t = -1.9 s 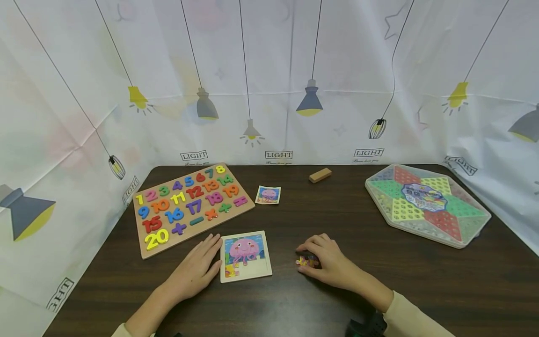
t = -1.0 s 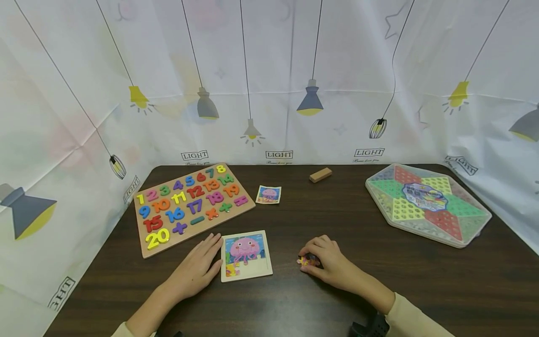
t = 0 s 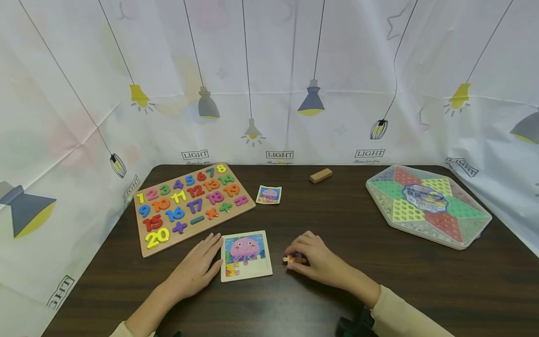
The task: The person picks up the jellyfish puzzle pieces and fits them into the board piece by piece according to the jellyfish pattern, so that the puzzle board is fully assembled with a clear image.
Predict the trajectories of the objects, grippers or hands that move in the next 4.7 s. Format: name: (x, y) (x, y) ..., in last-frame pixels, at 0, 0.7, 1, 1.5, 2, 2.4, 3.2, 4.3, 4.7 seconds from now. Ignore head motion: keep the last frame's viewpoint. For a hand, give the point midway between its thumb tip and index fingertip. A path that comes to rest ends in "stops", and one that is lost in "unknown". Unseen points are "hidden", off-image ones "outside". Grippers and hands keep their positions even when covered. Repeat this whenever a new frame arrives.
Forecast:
jigsaw piece with pink tentacles: (294, 259) (271, 261) (262, 263) (250, 266) (246, 266) stops
right hand: (295, 259) (272, 261) (264, 263) (253, 266) (248, 266) stops

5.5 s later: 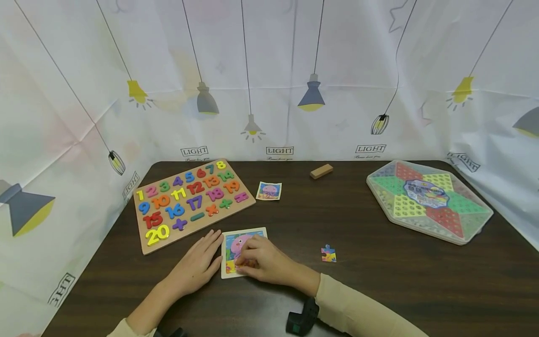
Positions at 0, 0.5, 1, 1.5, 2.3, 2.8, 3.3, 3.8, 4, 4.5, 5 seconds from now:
right hand: (248, 266) (247, 265) (251, 264) (263, 263) (301, 251) (326, 249) (334, 251) stops

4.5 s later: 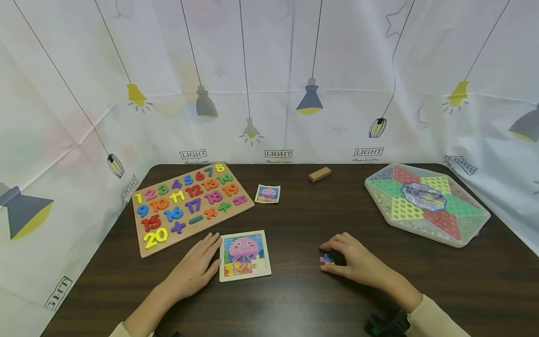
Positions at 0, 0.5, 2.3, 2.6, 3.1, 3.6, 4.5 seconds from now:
blue and yellow corner jigsaw piece: (327, 258) (327, 258) (307, 257) (299, 259) (281, 260) (269, 260) (259, 264)
right hand: (329, 256) (332, 257) (313, 255) (304, 255) (288, 257) (277, 256) (267, 260)

